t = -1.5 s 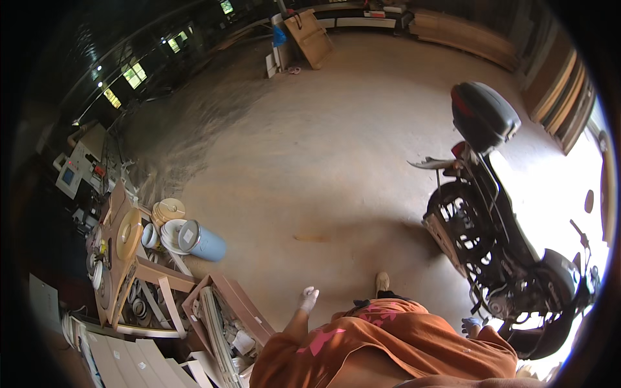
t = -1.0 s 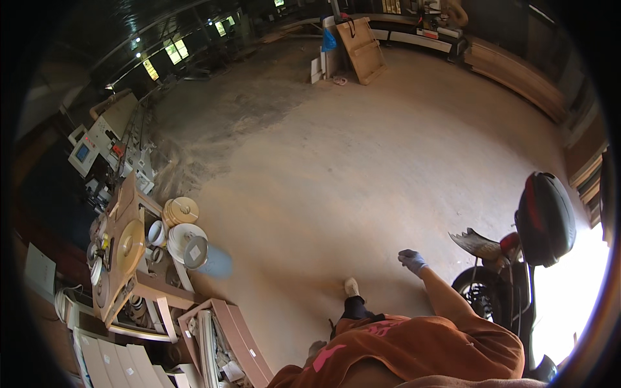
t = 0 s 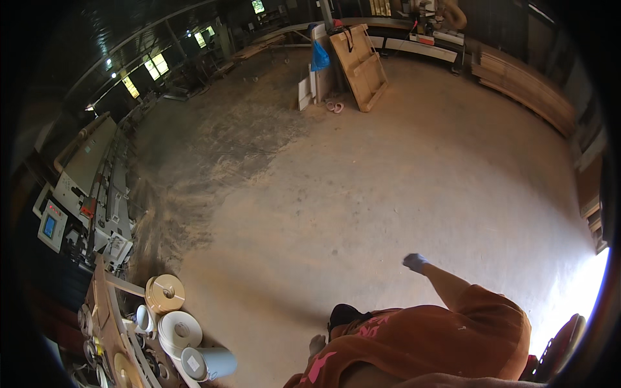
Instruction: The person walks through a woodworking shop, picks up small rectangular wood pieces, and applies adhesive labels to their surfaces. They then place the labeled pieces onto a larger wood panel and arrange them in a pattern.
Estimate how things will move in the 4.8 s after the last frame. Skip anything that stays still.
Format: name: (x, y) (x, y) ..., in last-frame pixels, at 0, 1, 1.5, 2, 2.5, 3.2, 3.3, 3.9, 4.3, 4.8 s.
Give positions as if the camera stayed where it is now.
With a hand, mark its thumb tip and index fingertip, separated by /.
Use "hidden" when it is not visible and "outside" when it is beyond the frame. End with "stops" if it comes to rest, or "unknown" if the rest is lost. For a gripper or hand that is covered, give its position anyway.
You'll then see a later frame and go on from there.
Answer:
left hand: (325, 334)/(323, 333) (268, 196)/(270, 201) (249, 176)/(249, 181) (244, 127)/(244, 130) (244, 123)/(242, 127) (251, 91)/(251, 94) (252, 89)/(252, 92) (253, 81)/(253, 82) (267, 66)/(268, 67) (270, 66)/(270, 68)
right hand: (401, 265)/(404, 263) (349, 163)/(351, 166) (291, 131)/(292, 131) (312, 125)/(314, 127) (268, 88)/(270, 90) (290, 87)/(291, 89) (286, 81)/(288, 81) (283, 68)/(285, 70) (295, 66)/(297, 67) (291, 50)/(292, 51)

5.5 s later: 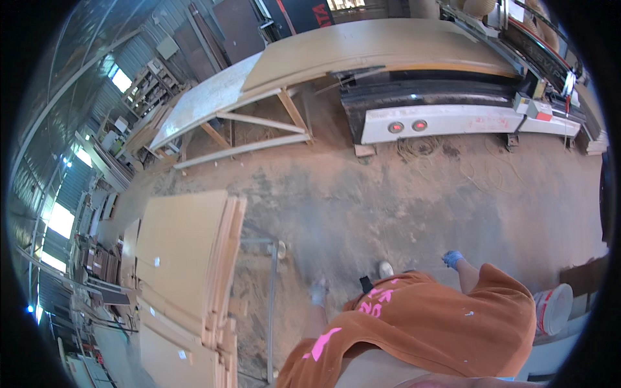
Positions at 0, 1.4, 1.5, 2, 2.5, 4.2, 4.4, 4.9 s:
long notched wood strip: (296, 78) (279, 73) (281, 81) (286, 100) (291, 117) (308, 156) (306, 155) (273, 135)
long straight wood strip with drilled holes: (432, 66) (415, 81) (417, 84) (408, 84) (393, 78) hidden hidden (265, 78)
left hand: (324, 279)/(325, 278) (291, 84)/(295, 89) (293, 85)/(298, 90) (293, 90)/(295, 91) (280, 127)/(284, 134) (308, 154)/(302, 160) (309, 155)/(303, 161) (305, 152)/(302, 161)
right hand: (440, 260)/(443, 261) (347, 69)/(348, 61) (347, 70)/(347, 61) (341, 71)/(339, 63) (320, 61)/(319, 53) (324, 159)/(323, 150) (322, 156)/(320, 148) (286, 134)/(292, 133)

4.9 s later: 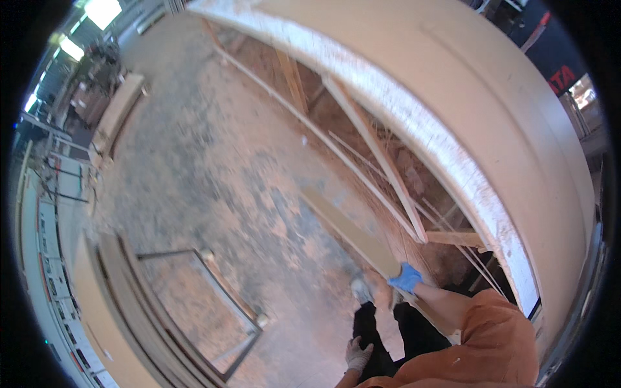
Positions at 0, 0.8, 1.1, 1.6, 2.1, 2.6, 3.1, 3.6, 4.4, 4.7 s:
long notched wood strip: (374, 251) (358, 30) (309, 3) outside outside outside outside outside stops
left hand: (371, 344)/(358, 337) (249, 216)/(241, 213) (232, 221)/(225, 221) (171, 105)/(169, 110) (217, 7)/(215, 5) outside outside outside outside outside
right hand: (389, 281)/(398, 269) (417, 99)/(426, 70) (361, 39)/(374, 23) (303, 18)/(314, 6) (266, 3)/outside outside outside outside outside outside

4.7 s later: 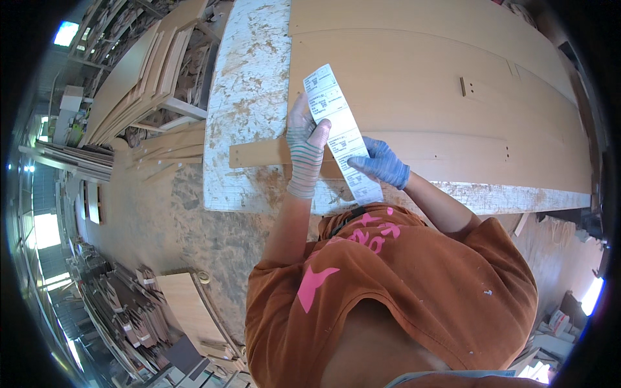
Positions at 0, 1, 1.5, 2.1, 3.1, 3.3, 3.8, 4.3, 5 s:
long notched wood strip: (403, 151) (403, 151) (403, 151) (403, 151) (403, 151) (403, 151) (403, 151) (338, 152) (150, 148)
white strip of adhesive labels: (343, 136) (383, 163) (374, 163) (381, 156) (373, 182) (349, 188) (321, 206) (304, 223) (232, 243)
small white printed label: hidden (405, 124) (493, 98) stops
small white printed label: hidden hidden hidden hidden (383, 171) (411, 144) (411, 144) (363, 146) (133, 158)
left hand: (327, 125)/(308, 94) (384, 147)/(385, 132) (374, 146)/(373, 139) (381, 135)/(377, 129) (352, 164)/(352, 161) (319, 174)/(318, 170) (265, 207)/(272, 199) (250, 244)/(251, 240) (201, 263)/(204, 260)
right hand: (351, 159)/(345, 142) (414, 127)/(413, 127) (496, 105)/(496, 101) (440, 129)/(436, 114) (393, 164)/(392, 164) (413, 141)/(418, 138) (419, 169)/(420, 140) (385, 169)/(390, 136) (170, 187)/(169, 169)

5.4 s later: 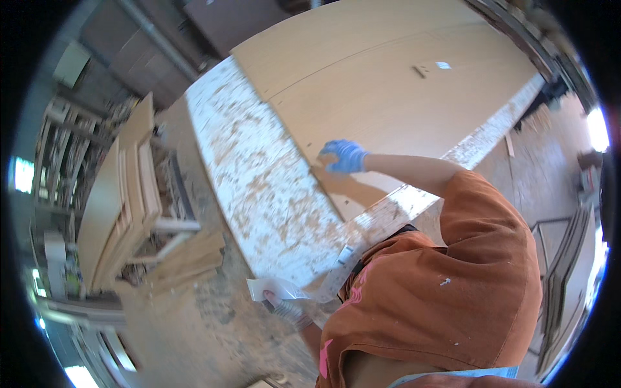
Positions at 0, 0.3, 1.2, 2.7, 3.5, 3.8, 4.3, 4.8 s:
long straight wood strip with drilled holes: (458, 64) (457, 63) (470, 130) hidden hidden hidden hidden hidden
white strip of adhesive labels: (315, 289) (319, 223) (349, 180) (547, 200) (518, 137) (512, 132) (538, 124) (549, 119)
small white printed label: (442, 65) (442, 66) (454, 180) hidden hidden hidden hidden hidden
left hand: (265, 294)/(264, 286) (310, 223)/(297, 219) (346, 172)/(335, 164) (547, 195)/(544, 194) (516, 109)/(510, 110) (508, 114)/(504, 112) (538, 118)/(535, 117) (548, 108)/(545, 109)
right hand: (328, 169)/(322, 154) (417, 87)/(422, 76) (457, 182)/(465, 181) (574, 241)/(576, 236) (523, 162)/(519, 156) (521, 150)/(517, 145) (545, 135)/(544, 127) (552, 116)/(551, 114)

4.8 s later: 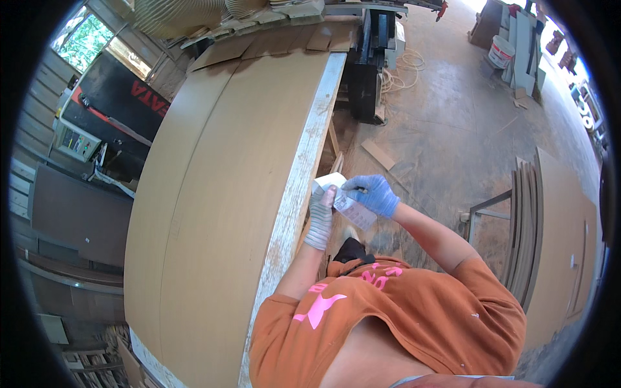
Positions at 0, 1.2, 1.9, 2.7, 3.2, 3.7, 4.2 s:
white strip of adhesive labels: (347, 202) (304, 86) (302, 88) (302, 99) (298, 94) stops
small white printed label: (342, 194) (344, 49) (342, 44) stops
left hand: (330, 185)/(335, 178) (285, 75)/(284, 79) (278, 79)/(279, 82) (275, 97)/(275, 100) (287, 93)/(288, 95) (280, 91)/(279, 93) (282, 91)/(282, 93)
right hand: (349, 192)/(346, 187) (346, 50)/(347, 47) (314, 71)/(307, 63) (320, 48)/(318, 49) (316, 66)/(313, 61) (299, 90)/(292, 87) (296, 87)/(295, 88)

